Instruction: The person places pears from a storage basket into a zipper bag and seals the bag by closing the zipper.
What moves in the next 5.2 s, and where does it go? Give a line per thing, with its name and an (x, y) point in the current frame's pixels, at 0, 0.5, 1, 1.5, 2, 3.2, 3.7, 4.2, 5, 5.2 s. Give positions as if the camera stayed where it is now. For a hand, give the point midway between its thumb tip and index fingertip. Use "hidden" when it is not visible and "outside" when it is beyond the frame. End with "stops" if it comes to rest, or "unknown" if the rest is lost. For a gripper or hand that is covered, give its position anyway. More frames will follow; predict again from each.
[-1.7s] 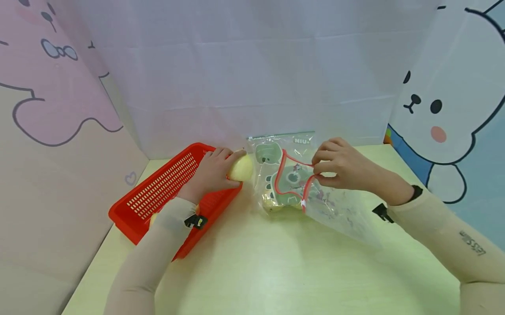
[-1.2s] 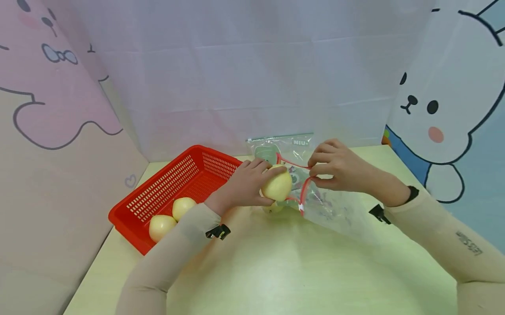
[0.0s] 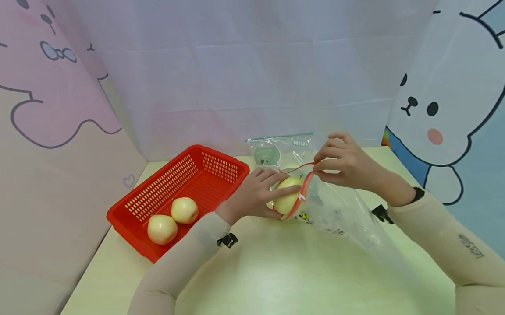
pale yellow pear: (289, 195) (290, 195) (298, 196) (339, 215) stops
left hand: (292, 202) (288, 203) (297, 199) (300, 198) (300, 200) (250, 182) (207, 181) (175, 204) (167, 222) (166, 223)
right hand: (315, 174) (313, 179) (317, 177) (321, 177) (323, 176) stops

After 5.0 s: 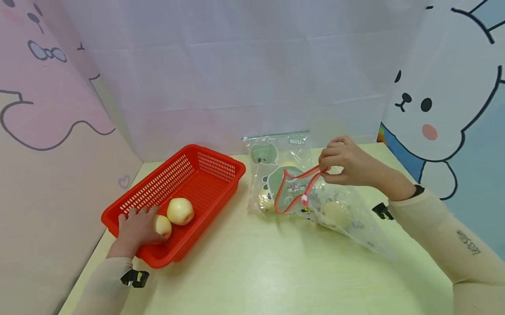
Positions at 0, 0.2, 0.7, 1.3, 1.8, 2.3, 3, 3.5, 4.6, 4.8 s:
pale yellow pear: (159, 228) (159, 228) (158, 224) (170, 201) (193, 196) (240, 190) (278, 194) (289, 200) (295, 207) (311, 212)
left hand: (162, 224) (162, 224) (159, 219) (170, 200) (193, 195) (241, 189) (281, 194) (295, 202) stops

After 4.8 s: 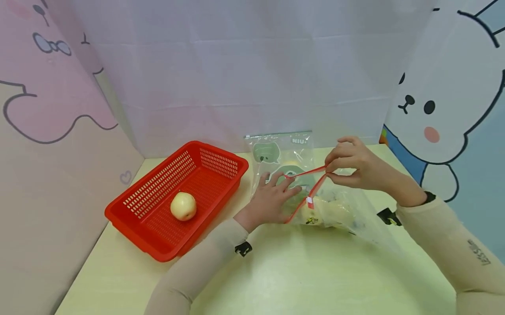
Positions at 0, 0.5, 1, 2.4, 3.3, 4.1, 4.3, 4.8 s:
pale yellow pear: (314, 211) (330, 217) stops
pale yellow pear: (183, 206) (183, 206) (183, 206) (183, 206) (183, 206) (186, 209) (185, 209) (185, 195)
left hand: (296, 201) (295, 196) (291, 199) (195, 172) (185, 205) (183, 210) (183, 210) (183, 197)

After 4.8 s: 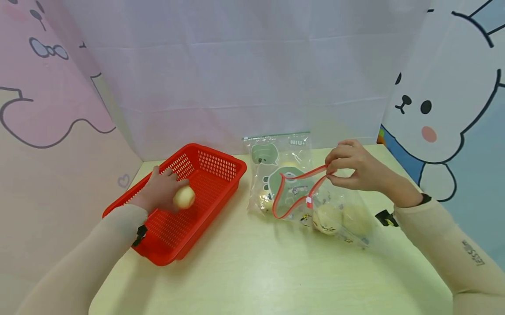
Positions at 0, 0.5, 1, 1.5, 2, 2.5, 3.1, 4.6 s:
pale yellow pear: (183, 197) (192, 178) (216, 177) (254, 184) (281, 191) (295, 192) (297, 203) (328, 188)
left hand: (182, 199) (188, 178) (213, 177) (250, 182) (278, 191) (293, 192) (296, 203) (285, 213)

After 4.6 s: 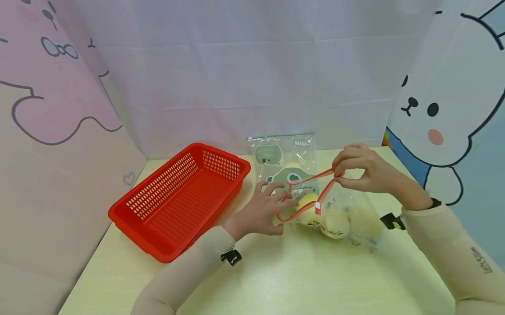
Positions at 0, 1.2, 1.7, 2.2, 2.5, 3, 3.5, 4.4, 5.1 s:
clear cartoon bag with red zipper: (338, 212) (349, 204) (359, 193) (366, 188) (368, 188) (369, 189) (370, 188) (368, 188) (361, 190)
left hand: (288, 214) (300, 201) (314, 174) (331, 157) (344, 158) (344, 159) (347, 160) (351, 159) (331, 137)
right hand: (337, 181) (362, 167) (390, 147) (405, 146) (408, 145) (406, 146) (429, 149) (410, 169) (402, 182)

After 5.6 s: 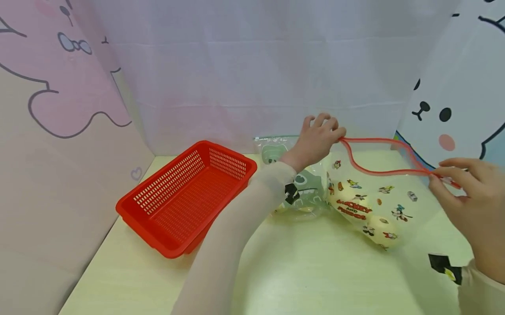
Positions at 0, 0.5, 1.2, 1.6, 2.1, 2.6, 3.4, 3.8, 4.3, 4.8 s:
clear cartoon bag with red zipper: (380, 189) (398, 188) (391, 192) (392, 192) (394, 190) (392, 190) (386, 202) (382, 209) stops
left hand: (337, 137) (345, 148) (344, 163) (346, 164) (352, 166) (350, 165) (413, 157) (415, 164) (417, 170) (413, 170)
right hand: (435, 173) (484, 153) (470, 152) (473, 153) (484, 155) (475, 157) (458, 162) (435, 167) (426, 174) (425, 175)

